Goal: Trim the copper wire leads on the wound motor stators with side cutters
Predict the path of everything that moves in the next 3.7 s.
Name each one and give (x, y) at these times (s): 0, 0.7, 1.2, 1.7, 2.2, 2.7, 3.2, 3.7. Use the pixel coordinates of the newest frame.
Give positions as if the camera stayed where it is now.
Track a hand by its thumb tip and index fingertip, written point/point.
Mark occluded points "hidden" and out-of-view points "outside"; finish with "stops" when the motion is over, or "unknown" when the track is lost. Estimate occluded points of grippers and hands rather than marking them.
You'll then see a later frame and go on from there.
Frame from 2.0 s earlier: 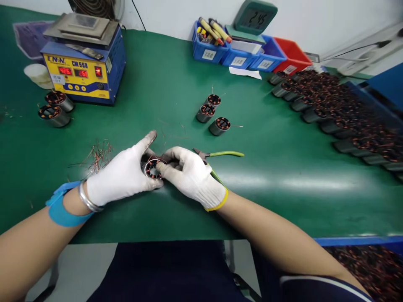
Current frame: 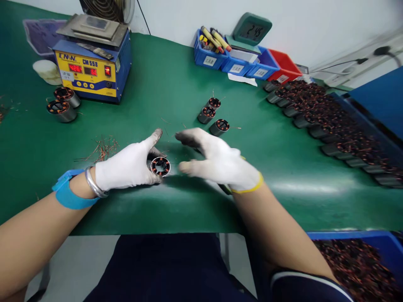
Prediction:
copper-wound motor stator: (160, 167) (160, 169) (161, 170) (167, 175) (162, 170) (170, 179) (167, 189) (172, 175)
right hand: (174, 166)/(173, 140) (168, 187)/(171, 145) (177, 172)/(175, 173) (174, 177)/(178, 179) (174, 174)/(174, 179) (185, 174)/(187, 180) (183, 175)/(184, 181) (186, 172)/(186, 179)

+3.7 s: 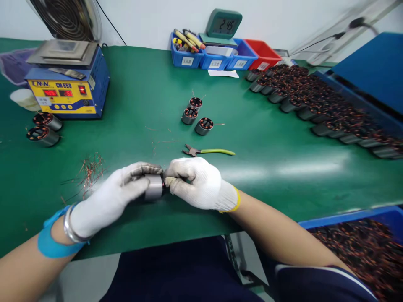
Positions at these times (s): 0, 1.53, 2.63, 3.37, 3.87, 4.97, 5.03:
copper-wound motor stator: (153, 187) (84, 146) (145, 180) (141, 178) (140, 172) (139, 175) (136, 180)
green-handled side cutters: (202, 154) (202, 154) (202, 154) (202, 154) (195, 164) (169, 190) (168, 189)
left hand: (153, 177)/(158, 170) (106, 141)/(86, 132) (158, 191)/(147, 173) (150, 184)/(149, 170) (150, 172)/(149, 174) (150, 177)/(147, 170) (150, 184)/(140, 165)
right hand: (166, 182)/(168, 188) (127, 166)/(133, 118) (143, 120)/(152, 89) (210, 181)/(218, 139) (207, 169)/(201, 148) (176, 214)/(168, 200) (175, 212)/(168, 198)

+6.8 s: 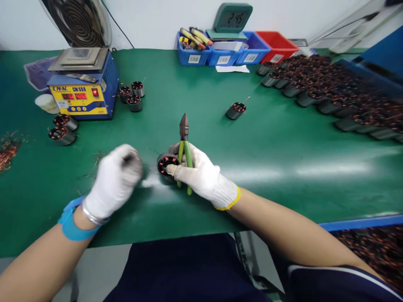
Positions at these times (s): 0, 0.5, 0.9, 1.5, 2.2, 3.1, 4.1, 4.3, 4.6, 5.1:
copper-wound motor stator: (167, 165) (166, 167) (161, 164) (162, 184) (160, 178) (153, 173) (156, 182) stops
green-handled side cutters: (184, 147) (185, 151) (185, 151) (187, 202) (150, 204) (145, 202) (190, 160) (186, 160) (179, 158) (178, 160)
left hand: (140, 157)/(135, 169) (162, 162)/(155, 152) (159, 157)/(155, 150) (167, 173)/(166, 163) (157, 173)/(145, 182) (168, 165)/(168, 164) (157, 173)/(157, 146) (157, 173)/(157, 146) (155, 174)/(158, 146) (154, 175)/(159, 146)
right hand: (166, 169)/(172, 153) (163, 167)/(171, 153) (165, 166)/(172, 155) (174, 198)/(166, 185) (166, 207)/(161, 190) (158, 213)/(155, 190) (202, 162)/(190, 148) (199, 161)/(187, 147) (193, 160)/(186, 150) (191, 159)/(187, 152)

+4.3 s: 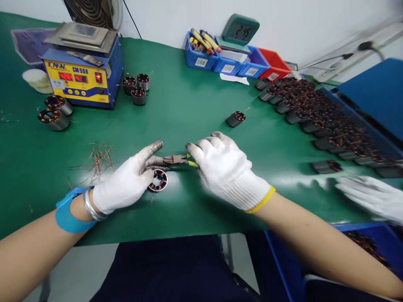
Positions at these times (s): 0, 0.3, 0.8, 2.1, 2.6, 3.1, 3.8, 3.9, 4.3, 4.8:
copper-wound motor stator: (157, 180) (157, 180) (158, 180) (157, 180) (154, 181) (283, 151) hidden hidden hidden hidden
green-handled side cutters: (186, 160) (180, 158) (179, 159) (175, 156) (154, 207) (284, 151) (250, 153) (250, 154) (214, 155) (217, 155)
left hand: (161, 171)/(161, 143) (159, 172)/(162, 143) (158, 173)/(163, 144) (157, 174)/(153, 134) (125, 132)/(109, 105) (151, 153)/(142, 120) (223, 142)/(201, 118) (207, 142)/(185, 119) (177, 128)/(168, 109) (169, 145)/(150, 121)
right hand: (201, 163)/(190, 148) (196, 161)/(189, 150) (194, 160)/(189, 153) (188, 157)/(185, 147) (164, 193)/(154, 183) (279, 156)/(286, 148) (239, 153)/(243, 135) (237, 153)/(242, 135) (214, 159)/(214, 146) (217, 157)/(215, 145)

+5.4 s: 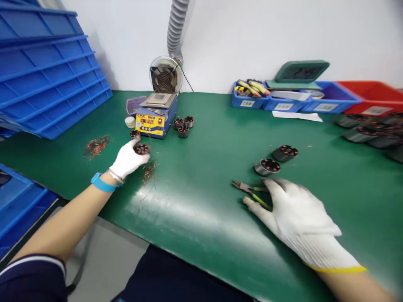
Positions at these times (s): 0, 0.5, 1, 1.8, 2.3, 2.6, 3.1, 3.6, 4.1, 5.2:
copper-wound motor stator: (142, 151) (191, 194) (193, 194) (191, 193) (189, 189) (189, 189) (188, 193) (190, 191) (193, 193) (198, 185)
left hand: (150, 154)/(145, 141) (190, 209)/(197, 173) (194, 199)/(192, 190) (196, 198)/(184, 187) (195, 195)/(185, 187) (195, 195)/(185, 188) (191, 206)/(191, 170) (194, 194)/(197, 189) (194, 193)/(198, 193) (194, 196)/(197, 179)
right hand: (248, 194)/(258, 180) (200, 216)/(205, 199) (204, 194)/(201, 190) (215, 199)/(211, 181) (201, 177)/(203, 180) (191, 178)/(193, 181) (194, 203)/(197, 176) (220, 198)/(221, 201) (212, 194)/(216, 167) (211, 194)/(209, 198)

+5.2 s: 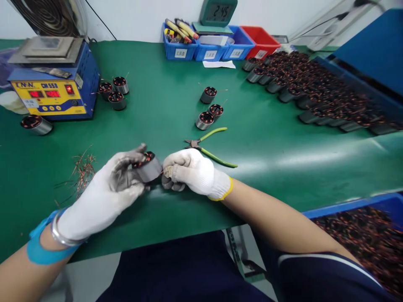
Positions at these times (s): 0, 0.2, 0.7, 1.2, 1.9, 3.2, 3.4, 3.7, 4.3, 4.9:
copper-wound motor stator: (147, 169) (149, 186) (146, 188) (139, 195) (144, 176) (140, 177) (138, 179) (139, 176) (138, 185) (134, 183)
green-handled side cutters: (204, 147) (204, 147) (204, 147) (204, 147) (204, 147) (204, 147) (204, 147) (204, 147) (179, 149) (152, 147)
left hand: (146, 186)/(144, 163) (145, 199)/(137, 201) (136, 188)/(129, 200) (124, 159)/(142, 170) (150, 179)/(149, 172) (153, 183)/(139, 175) (150, 181)/(137, 178) (150, 177)/(148, 155) (151, 167)/(145, 152) (143, 164)/(137, 149)
right hand: (163, 174)/(163, 177) (166, 178)/(165, 179) (161, 179)/(162, 183) (161, 188)/(162, 191) (158, 176)/(161, 171) (155, 168)/(147, 158) (163, 158)/(156, 163) (213, 170)/(219, 163) (176, 181)/(185, 144) (146, 174)/(155, 134)

